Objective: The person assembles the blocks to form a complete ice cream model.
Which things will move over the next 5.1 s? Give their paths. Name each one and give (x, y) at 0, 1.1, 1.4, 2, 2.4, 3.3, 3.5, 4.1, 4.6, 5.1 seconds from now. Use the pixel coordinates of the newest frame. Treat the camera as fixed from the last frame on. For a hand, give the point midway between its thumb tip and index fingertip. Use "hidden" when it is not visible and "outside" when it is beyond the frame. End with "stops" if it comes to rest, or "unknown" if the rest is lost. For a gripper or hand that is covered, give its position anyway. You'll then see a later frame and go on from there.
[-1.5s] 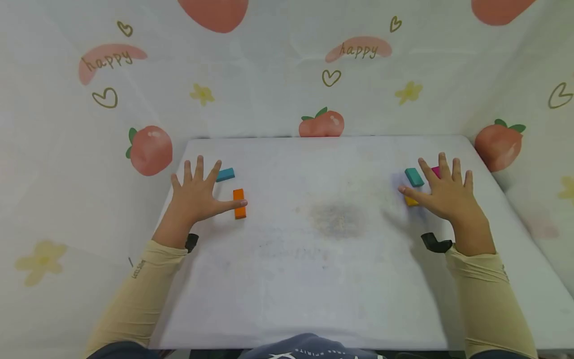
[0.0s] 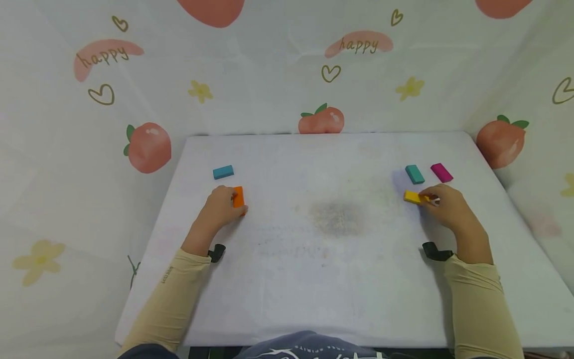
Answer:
orange block: (239, 200) (291, 211) (306, 220) (317, 224) stops
yellow block: (414, 197) (370, 184) (364, 184) (344, 184) (339, 186) (326, 197) (322, 200) stops
left hand: (237, 202) (291, 221) (306, 232) (317, 219) (327, 186) (319, 195) (316, 198) (311, 202) stops
right hand: (421, 201) (374, 188) (368, 187) (349, 187) (344, 189) (330, 198) (326, 202) (321, 205) (348, 182) (423, 173)

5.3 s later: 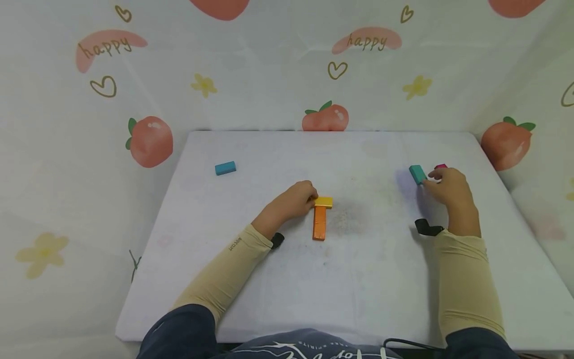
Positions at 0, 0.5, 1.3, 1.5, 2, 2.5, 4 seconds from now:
teal green block: (418, 175) (417, 174) (398, 172) (384, 171) (344, 177) (327, 187) (323, 192)
right hand: (429, 178) (423, 180) (401, 176) (387, 176) (350, 182) (332, 190) (333, 190)

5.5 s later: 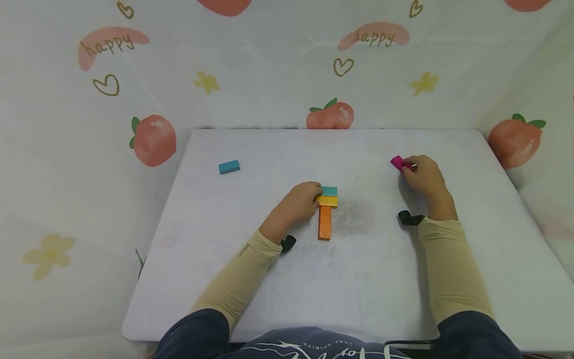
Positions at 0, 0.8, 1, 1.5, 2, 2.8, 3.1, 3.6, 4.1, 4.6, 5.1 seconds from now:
magenta block: (401, 165) (332, 178) (328, 181) stops
blue block: (230, 167) (230, 167) (230, 167) (230, 167) (230, 167) (230, 167) (230, 167) (230, 167) (230, 167) (239, 166) (278, 167)
left hand: (320, 199) (317, 201) (317, 201) (315, 203) (317, 202) (318, 201) (319, 200) (285, 178) (223, 167) (231, 167) (270, 165)
right hand: (405, 165) (334, 179) (330, 181) (325, 185) (328, 187) (330, 198) stops

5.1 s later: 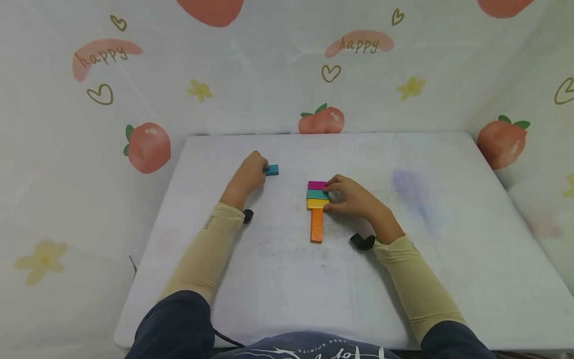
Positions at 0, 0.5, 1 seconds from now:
blue block: (270, 171) (303, 172) (317, 177)
left hand: (262, 169) (297, 171) (311, 177)

